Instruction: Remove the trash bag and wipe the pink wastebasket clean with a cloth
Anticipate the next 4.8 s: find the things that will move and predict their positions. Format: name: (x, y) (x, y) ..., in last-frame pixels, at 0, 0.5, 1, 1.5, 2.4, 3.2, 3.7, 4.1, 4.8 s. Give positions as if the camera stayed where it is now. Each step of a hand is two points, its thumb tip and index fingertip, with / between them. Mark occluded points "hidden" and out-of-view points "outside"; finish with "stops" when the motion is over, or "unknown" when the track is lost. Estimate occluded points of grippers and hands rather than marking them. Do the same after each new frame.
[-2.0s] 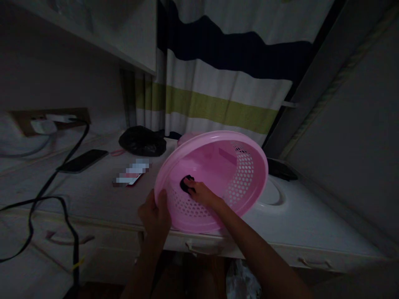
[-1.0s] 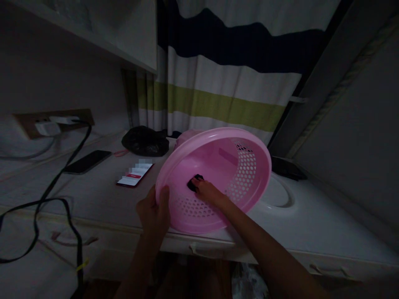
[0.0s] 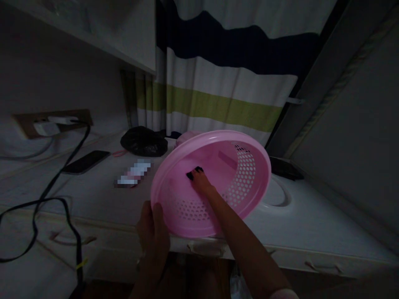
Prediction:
pink plastic wastebasket: (211, 183) (220, 187) (222, 182) (224, 185) (224, 183) (229, 185) (229, 189) (226, 185) (225, 186)
small black cloth: (193, 173) (200, 185) (198, 172) (201, 187) (202, 187) (197, 181) (214, 176) (195, 177) (209, 171)
left hand: (158, 203)/(162, 214) (168, 193)/(169, 205) (177, 189)/(176, 199) (180, 191)/(179, 202) (181, 186)/(178, 196) (192, 183)/(185, 195) (187, 184)/(181, 192) (184, 181)/(180, 192) (182, 183)/(176, 196)
right hand: (193, 180)/(191, 174) (203, 193)/(195, 185) (199, 179)/(195, 171) (206, 195)/(197, 184) (207, 195)/(197, 185) (202, 188)/(191, 178) (217, 181)/(210, 180) (199, 186)/(190, 174) (211, 177)/(205, 174)

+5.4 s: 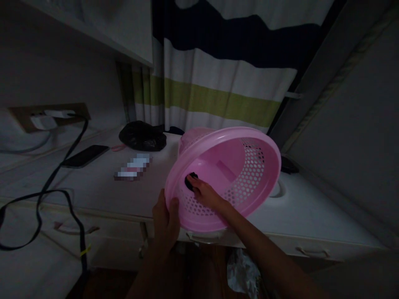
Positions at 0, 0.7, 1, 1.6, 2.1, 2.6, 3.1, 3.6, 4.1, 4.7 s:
pink plastic wastebasket: (222, 179) (215, 177) (217, 178) (224, 176) (215, 175) (219, 173) (218, 180) (229, 187) (229, 181) (231, 182)
small black cloth: (190, 181) (190, 167) (196, 181) (200, 167) (205, 180) (202, 164) (195, 180) (212, 171) (205, 184) (213, 168)
left hand: (174, 196)/(177, 193) (165, 198)/(165, 198) (167, 193)/(170, 200) (178, 186)/(177, 192) (169, 181)/(167, 188) (179, 174)/(173, 183) (166, 201)/(171, 202) (177, 188)/(174, 195) (180, 174)/(177, 183) (189, 167)/(182, 175)
right hand: (195, 188)/(186, 176) (192, 172)/(188, 166) (200, 189)/(192, 178) (200, 173)/(196, 166) (207, 187)/(200, 178) (200, 169)/(199, 165) (199, 188)/(191, 176) (210, 175)/(208, 169) (206, 194)/(200, 181) (212, 172)/(209, 169)

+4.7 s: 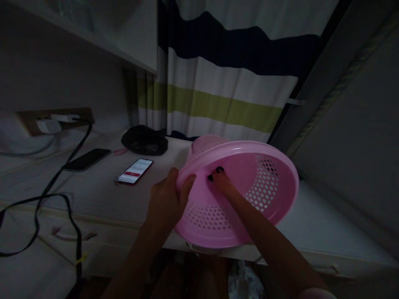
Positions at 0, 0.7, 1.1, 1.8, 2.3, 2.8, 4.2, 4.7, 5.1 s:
pink plastic wastebasket: (234, 191) (228, 182) (224, 180) (224, 186) (220, 183) (223, 184) (225, 178) (228, 182) (226, 180)
small black cloth: (214, 174) (210, 185) (202, 170) (209, 176) (198, 174) (209, 151) hidden hidden (196, 161)
left hand: (190, 174)/(183, 183) (192, 165)/(187, 173) (185, 170)/(182, 179) (177, 184)/(176, 192) (180, 195)/(171, 175) (172, 184)/(177, 177) (176, 200)/(177, 190) (175, 203)/(176, 193) (175, 203)/(173, 195)
right hand: (214, 178)/(211, 175) (211, 192)/(204, 186) (200, 173)/(200, 173) (210, 179)/(208, 179) (199, 177)/(198, 176) (208, 148)/(205, 143) (198, 159)/(191, 152) (202, 153)/(198, 150) (196, 161)/(192, 156)

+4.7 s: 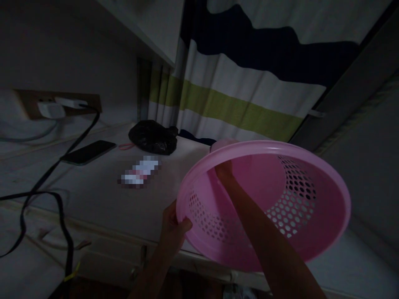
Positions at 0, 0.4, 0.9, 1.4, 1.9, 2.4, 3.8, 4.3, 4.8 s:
pink plastic wastebasket: (261, 203) (256, 200) (253, 202) (251, 200) (251, 201) (252, 202) (251, 200) (248, 190) (258, 198)
small black cloth: hidden (208, 167) (218, 163) (208, 165) (214, 160) (217, 159) (239, 159) hidden hidden
left hand: (191, 222)/(191, 209) (190, 222)/(188, 210) (190, 220)/(186, 208) (190, 223)/(183, 209) (188, 223)/(183, 208) (188, 222)/(184, 207) (192, 221)/(189, 206) (197, 218)/(196, 206) (194, 220)/(193, 205)
right hand: (216, 159)/(211, 155) (208, 167)/(203, 161) (220, 155)/(214, 147) (207, 168)/(202, 161) (212, 165)/(206, 160) (222, 161)/(214, 153) (235, 166)/(239, 156) unknown

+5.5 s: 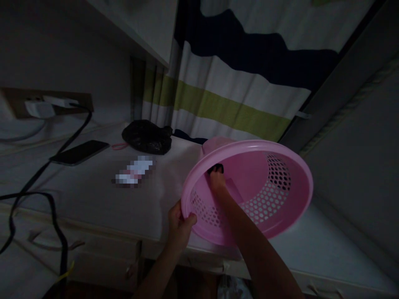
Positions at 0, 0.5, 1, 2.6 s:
small black cloth: (216, 169) hidden hidden (202, 174)
left hand: (196, 215)/(194, 203) (192, 217)/(190, 208) (195, 216)/(194, 202) (193, 219)/(190, 212)

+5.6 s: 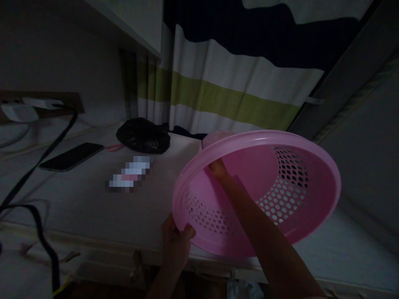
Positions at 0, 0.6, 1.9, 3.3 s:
left hand: (193, 227)/(188, 222) (192, 225)/(187, 221) (194, 227)/(191, 217) (195, 227)/(191, 214)
right hand: (205, 161)/(199, 153) (223, 149)/(217, 142) (219, 142)/(222, 138) (233, 161)/(230, 162)

